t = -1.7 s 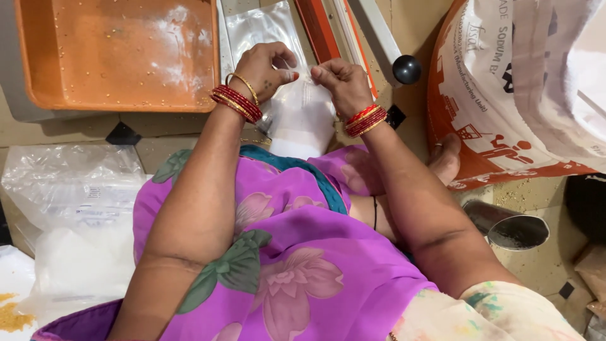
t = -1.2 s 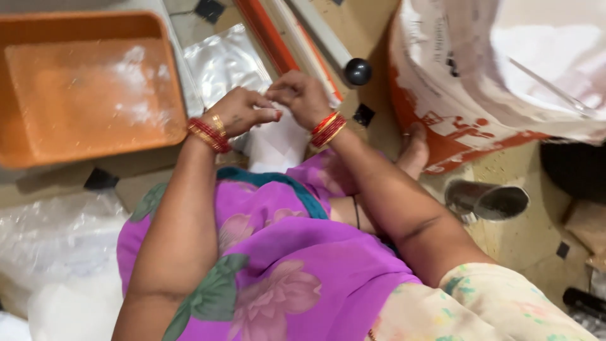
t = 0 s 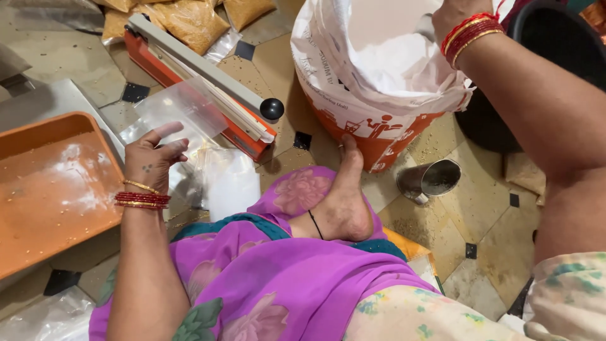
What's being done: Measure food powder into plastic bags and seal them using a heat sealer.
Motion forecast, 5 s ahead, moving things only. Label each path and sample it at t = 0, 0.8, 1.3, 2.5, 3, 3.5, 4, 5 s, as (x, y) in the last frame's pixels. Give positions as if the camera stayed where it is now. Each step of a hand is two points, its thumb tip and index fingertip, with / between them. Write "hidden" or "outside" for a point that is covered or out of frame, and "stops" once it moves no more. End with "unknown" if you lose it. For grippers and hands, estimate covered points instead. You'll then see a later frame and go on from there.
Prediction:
small clear plastic bag: (185, 112) (194, 122) (193, 125) (185, 132) (195, 139) hidden hidden hidden
long steel spoon: hidden (431, 69) (417, 71) (391, 60) (419, 58) (470, 57) (508, 59) (475, 16)
left hand: (183, 142)/(180, 126) (191, 145)/(190, 132) (190, 145)/(189, 134) (190, 147)/(187, 138) (195, 159)/(181, 122) (388, 37)/(430, 1) (392, 34)/(389, 36) (397, 19)/(389, 15)
right hand: (455, 33)/(456, 29) (448, 57)/(463, 53) (426, 81)/(427, 75) (400, 65)/(402, 66) (435, 69)/(438, 64) (484, 69)/(488, 58) (521, 72)/(525, 60) (451, 25)/(453, 24)

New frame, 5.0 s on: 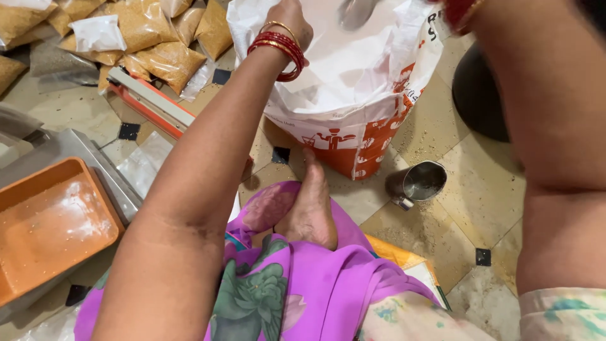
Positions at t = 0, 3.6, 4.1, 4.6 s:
left hand: (299, 29)/(295, 26) (79, 239)/(61, 222) (123, 335)/(135, 334) outside

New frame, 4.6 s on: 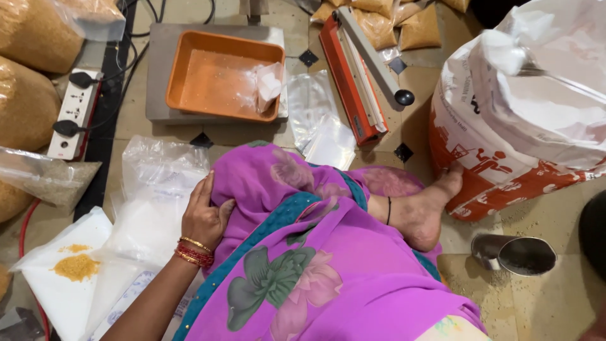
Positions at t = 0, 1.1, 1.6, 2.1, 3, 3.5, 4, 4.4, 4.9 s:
small clear plastic bag: (269, 85) (269, 85) (269, 85) (269, 85) (269, 85) (260, 69) (286, 80) (322, 121) (323, 117)
long steel spoon: hidden (309, 63) (455, 91) (539, 107) (542, 116) stops
left hand: (234, 202)/(218, 213) (227, 199)/(216, 215) (222, 195)/(216, 207) (225, 196)/(221, 198) (297, 165)/(294, 142) (264, 89)/(262, 88) (281, 92)/(273, 85) (304, 115)/(303, 117) (314, 118)/(314, 120)

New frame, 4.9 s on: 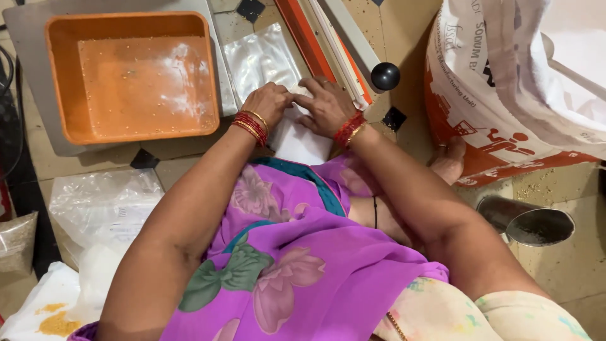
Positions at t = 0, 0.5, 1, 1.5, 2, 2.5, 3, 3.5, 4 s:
small clear plastic bag: (296, 102) (303, 105) (309, 107) (325, 87) (316, 78) (316, 74) (317, 76) (316, 76) (320, 79)
orange heat sealer with grey lever: (333, 43) (333, 43) (333, 43) (333, 43) (333, 43) (315, 37) (316, 33) (314, 30) (321, 35)
left hand: (287, 103)/(286, 105) (287, 106)/(285, 106) (294, 91)/(293, 77) (310, 77)/(285, 89) (309, 61)/(309, 70) (309, 58)/(309, 67) (283, 56)/(299, 76) (284, 54)/(300, 74) (317, 68)/(311, 76)
right hand: (300, 117)/(298, 99) (318, 115)/(320, 107) (326, 105)/(330, 100) (342, 77)/(349, 75) (356, 67)/(365, 60) (352, 62)/(358, 48) (355, 58)/(362, 55) (354, 55)/(360, 56) (372, 50)/(376, 36)

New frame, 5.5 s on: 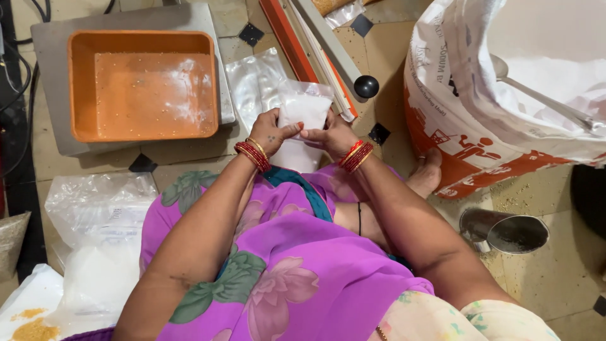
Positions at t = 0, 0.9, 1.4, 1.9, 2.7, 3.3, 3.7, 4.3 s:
small clear plastic bag: hidden hidden hidden hidden hidden (285, 141) (290, 139) (289, 120)
left hand: (302, 125)/(295, 121) (304, 126)/(297, 114) (302, 119)/(298, 111) (298, 111)/(296, 113) (223, 71)/(214, 69) (228, 67)/(227, 68) (262, 78)/(256, 74) (273, 94)/(268, 100)

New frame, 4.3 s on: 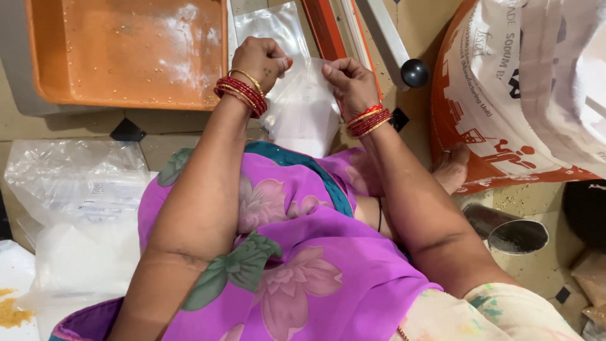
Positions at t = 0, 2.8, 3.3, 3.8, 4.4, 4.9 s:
small clear plastic bag: (303, 95) hidden (314, 49) (307, 59) (303, 61) (446, 70)
right hand: (324, 68)/(330, 67) outside/(568, 331) (603, 122)/outside outside (576, 82)/(575, 86) outside

